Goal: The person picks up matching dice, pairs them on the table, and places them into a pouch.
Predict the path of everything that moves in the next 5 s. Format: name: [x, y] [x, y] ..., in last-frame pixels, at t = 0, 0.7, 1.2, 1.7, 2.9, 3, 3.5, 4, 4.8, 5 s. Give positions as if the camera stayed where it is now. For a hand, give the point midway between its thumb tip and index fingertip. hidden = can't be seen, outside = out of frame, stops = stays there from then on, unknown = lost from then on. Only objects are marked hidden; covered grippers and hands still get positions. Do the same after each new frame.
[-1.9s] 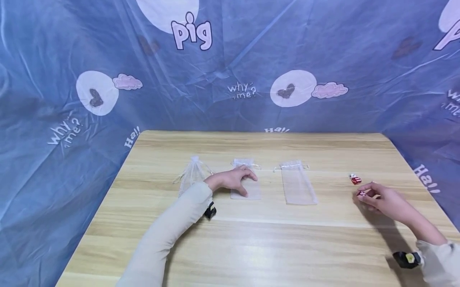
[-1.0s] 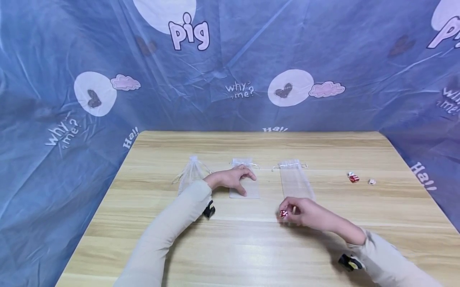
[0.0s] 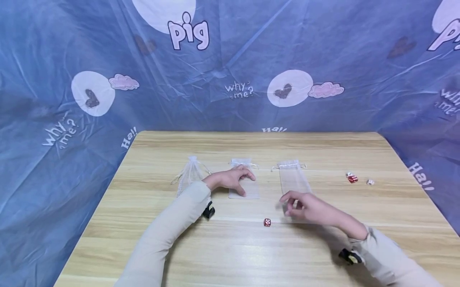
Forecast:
red die: [352, 179] [352, 179] [352, 179] [352, 179] [315, 189] [308, 193] [285, 213] [279, 222] stops
left hand: [254, 190] [254, 191] [254, 191] [254, 191] [254, 190] [254, 190] [254, 190] [254, 190] [255, 187] [254, 179]
right hand: [290, 211] [353, 182] [362, 180] [359, 180] [320, 192] [313, 196] [289, 218] [283, 226] [282, 211] [277, 197]

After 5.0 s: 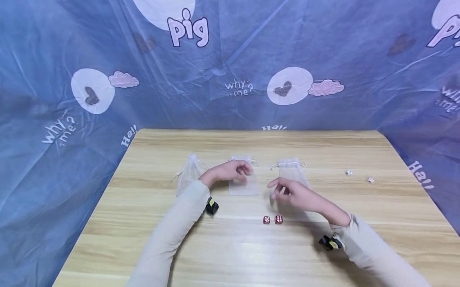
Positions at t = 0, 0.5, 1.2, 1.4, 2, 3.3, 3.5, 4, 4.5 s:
left hand: [254, 178] [239, 156] [236, 166] [237, 165] [240, 164] [247, 165] [250, 166] stops
right hand: [277, 195] [258, 167] [257, 166] [259, 164] [261, 163] [262, 167] [262, 168] [263, 165] [274, 178]

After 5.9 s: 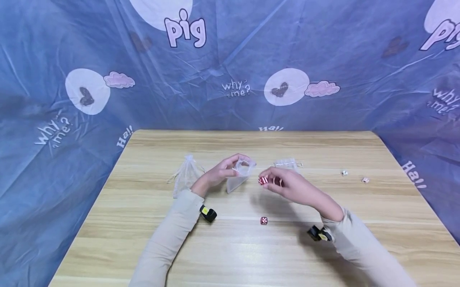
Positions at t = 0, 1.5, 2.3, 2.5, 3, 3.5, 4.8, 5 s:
red die: [264, 221] [264, 221] [264, 222] [266, 222] [262, 180] [244, 165] [235, 184] [235, 183]
red die: [263, 181] [233, 186] stops
left hand: [248, 168] [246, 169] [246, 169] [246, 169] [246, 169] [245, 169] [241, 170] [239, 170]
right hand: [266, 185] [258, 182] [267, 228] [268, 226] [266, 185] [247, 168] [254, 171] [252, 173]

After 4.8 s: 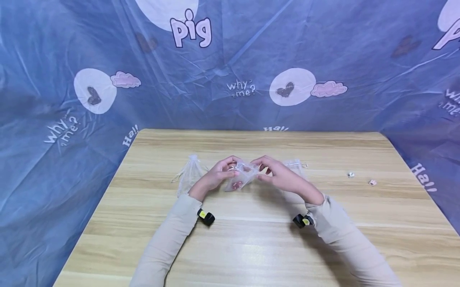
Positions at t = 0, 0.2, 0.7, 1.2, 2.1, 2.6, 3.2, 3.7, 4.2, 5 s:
red die: [239, 184] [239, 184] [245, 185] [246, 185] [245, 182] [247, 185] [240, 194] stops
red die: [236, 187] [235, 186] [241, 187] [241, 186] [240, 183] [241, 186] [234, 193] [233, 196] [234, 196] hidden
left hand: [245, 170] [243, 171] [242, 169] [237, 166] [233, 172] [240, 178] [233, 183] [231, 186] [226, 169] [291, 163]
right hand: [258, 172] [256, 174] [259, 172] [265, 172] [263, 174] [260, 181] [253, 191] [254, 190] [272, 177] [350, 167]

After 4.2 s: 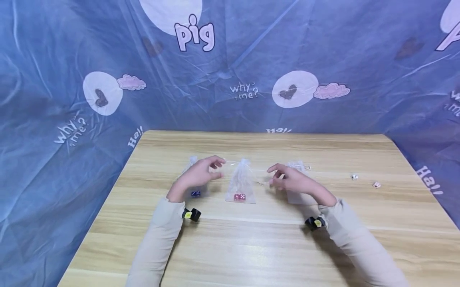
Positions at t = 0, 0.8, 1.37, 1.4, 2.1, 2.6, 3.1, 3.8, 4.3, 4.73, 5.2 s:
white die: [377, 185] [377, 185] [377, 185] [377, 185] [377, 185] [376, 185] [371, 195] [328, 220] [318, 226] stops
left hand: [229, 170] [294, 164] [311, 183] [312, 184] [306, 194] [305, 197] stops
right hand: [275, 178] [353, 169] [379, 177] [380, 177] [381, 183] [380, 186] [376, 198] [332, 224] [321, 229] [331, 218] [360, 189]

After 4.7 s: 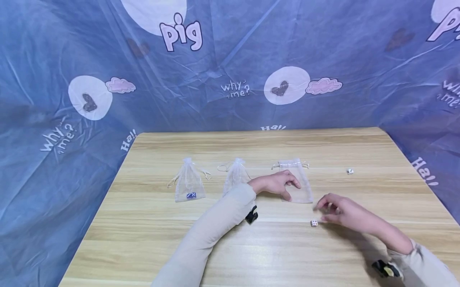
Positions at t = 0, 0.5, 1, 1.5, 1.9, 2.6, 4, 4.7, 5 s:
white die: [350, 171] [350, 171] [350, 171] [350, 171] [351, 173] [339, 193] [324, 223] stops
left hand: [301, 197] [301, 197] [301, 196] [301, 196] [301, 197] [301, 196] [301, 196] [295, 172] [286, 161]
right hand: [326, 216] [356, 185] [362, 175] [360, 172] [355, 174] [345, 197] [331, 222] [325, 171] [313, 164]

